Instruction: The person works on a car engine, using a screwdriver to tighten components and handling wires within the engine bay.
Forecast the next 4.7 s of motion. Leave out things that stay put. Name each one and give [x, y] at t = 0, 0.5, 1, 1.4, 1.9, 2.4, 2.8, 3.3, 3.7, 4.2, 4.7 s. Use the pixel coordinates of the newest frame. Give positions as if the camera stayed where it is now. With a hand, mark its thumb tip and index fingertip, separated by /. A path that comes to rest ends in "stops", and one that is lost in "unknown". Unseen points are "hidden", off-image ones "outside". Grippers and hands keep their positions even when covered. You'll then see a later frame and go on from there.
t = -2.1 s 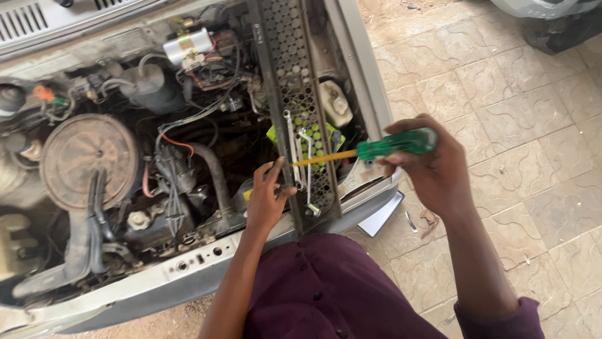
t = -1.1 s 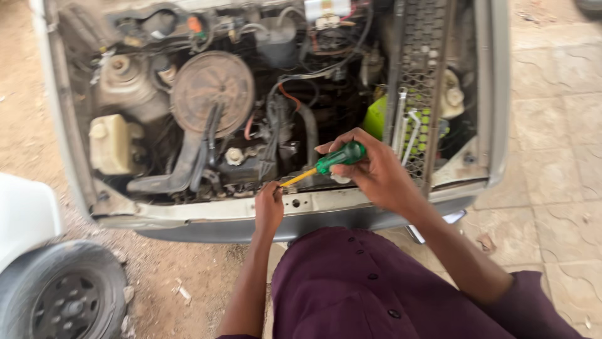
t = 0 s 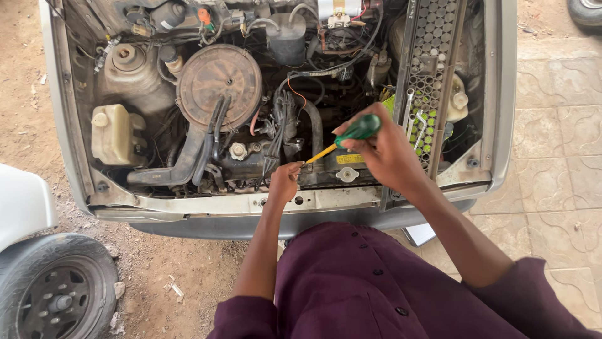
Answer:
screwdriver with green handle and yellow shaft: [340, 142] [318, 147] [314, 147] [315, 148] [315, 148] [314, 139] [312, 134] [308, 137] [306, 139] [310, 138] [307, 132]
left hand: [290, 174]/[300, 162] [301, 179]/[303, 161] [299, 182]/[304, 162] [304, 182]/[303, 161] [305, 184]/[303, 162] [317, 157]/[315, 147] [319, 153]/[310, 154] [318, 152]/[309, 154] [316, 150]/[310, 149] [317, 152]/[316, 150] [318, 149]/[310, 153]
right hand: [343, 138]/[356, 125] [323, 143]/[323, 131] [317, 148]/[320, 134] [321, 148]/[322, 135] [314, 151]/[319, 136] [293, 148]/[309, 132] [299, 144]/[313, 124] [297, 134]/[301, 112] [298, 134]/[288, 113] [302, 127]/[300, 107] [300, 134]/[306, 109]

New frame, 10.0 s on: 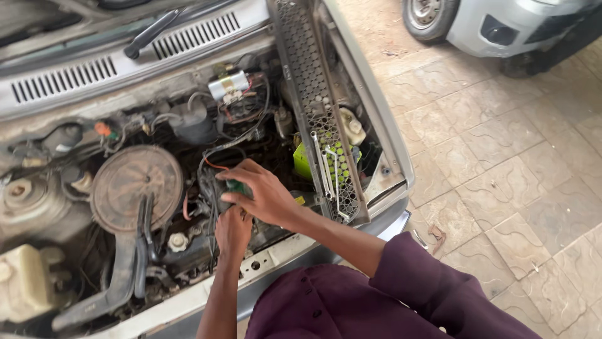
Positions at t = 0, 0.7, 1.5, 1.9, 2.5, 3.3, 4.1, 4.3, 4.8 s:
right hand: [225, 199]/[222, 178] [228, 193]/[226, 177] [225, 194]/[225, 175] [233, 198]/[229, 189] [233, 196]/[226, 183] [229, 198]/[219, 188] [220, 201]/[220, 190] [220, 197]/[225, 189] [223, 199]/[223, 185]

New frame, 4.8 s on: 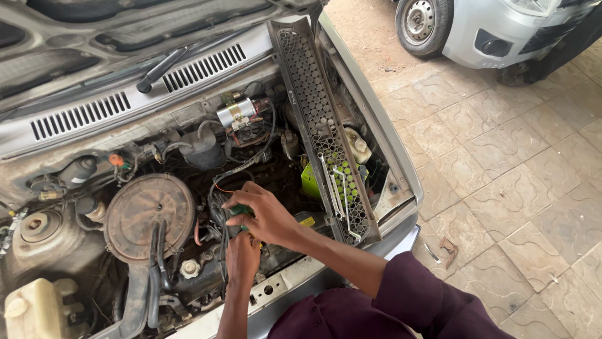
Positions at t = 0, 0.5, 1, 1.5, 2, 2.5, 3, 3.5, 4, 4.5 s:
screwdriver with green handle and yellow shaft: [245, 224] [241, 227] [241, 227] [238, 228] stops
right hand: [230, 223]/[230, 209] [227, 224]/[220, 217] [228, 225]/[225, 210] [225, 231]/[218, 221] [222, 224]/[203, 214] [225, 224]/[204, 220] [230, 223]/[206, 223] [225, 225]/[217, 211] [220, 234]/[210, 223] [225, 234]/[211, 218]

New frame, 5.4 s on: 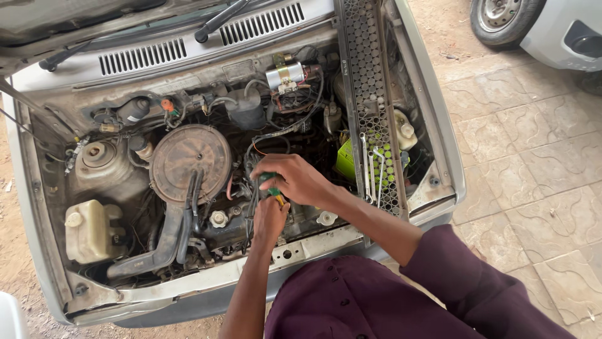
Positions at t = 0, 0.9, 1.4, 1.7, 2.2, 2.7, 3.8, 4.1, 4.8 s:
screwdriver with green handle and yellow shaft: [274, 190] [276, 180] [274, 180] [275, 181] [276, 178] [276, 180] stops
right hand: [258, 189]/[251, 174] [266, 170]/[260, 159] [267, 170]/[255, 161] [259, 170]/[253, 157] [263, 167]/[258, 153] [260, 172]/[262, 157] [262, 169]/[268, 152] [261, 172]/[258, 157] [261, 175]/[257, 160]

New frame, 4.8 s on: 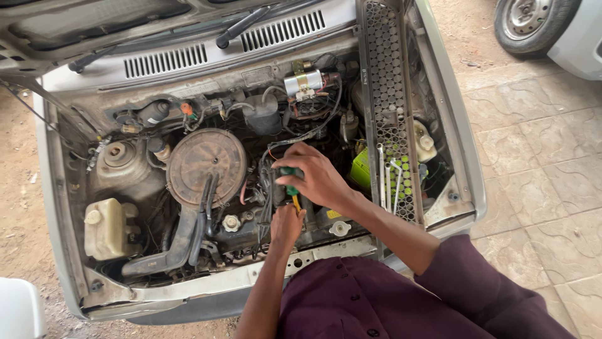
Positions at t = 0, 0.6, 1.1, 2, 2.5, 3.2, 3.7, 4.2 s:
screwdriver with green handle and yellow shaft: [293, 189] [295, 187] [295, 188] [298, 183] [311, 169] [365, 77] [360, 76] [362, 73]
left hand: [305, 211]/[296, 215] [307, 211]/[297, 216] [308, 211]/[300, 215] [309, 210]/[298, 215] [317, 195]/[305, 203] [300, 207]/[297, 195] [263, 247]/[264, 241] [264, 248]/[267, 242]
right hand: [280, 183]/[276, 167] [289, 178]/[280, 165] [284, 182]/[278, 167] [290, 173]/[283, 154] [300, 159]/[301, 135] [369, 58]/[370, 42] [360, 64]/[358, 48] [362, 60]/[361, 44]

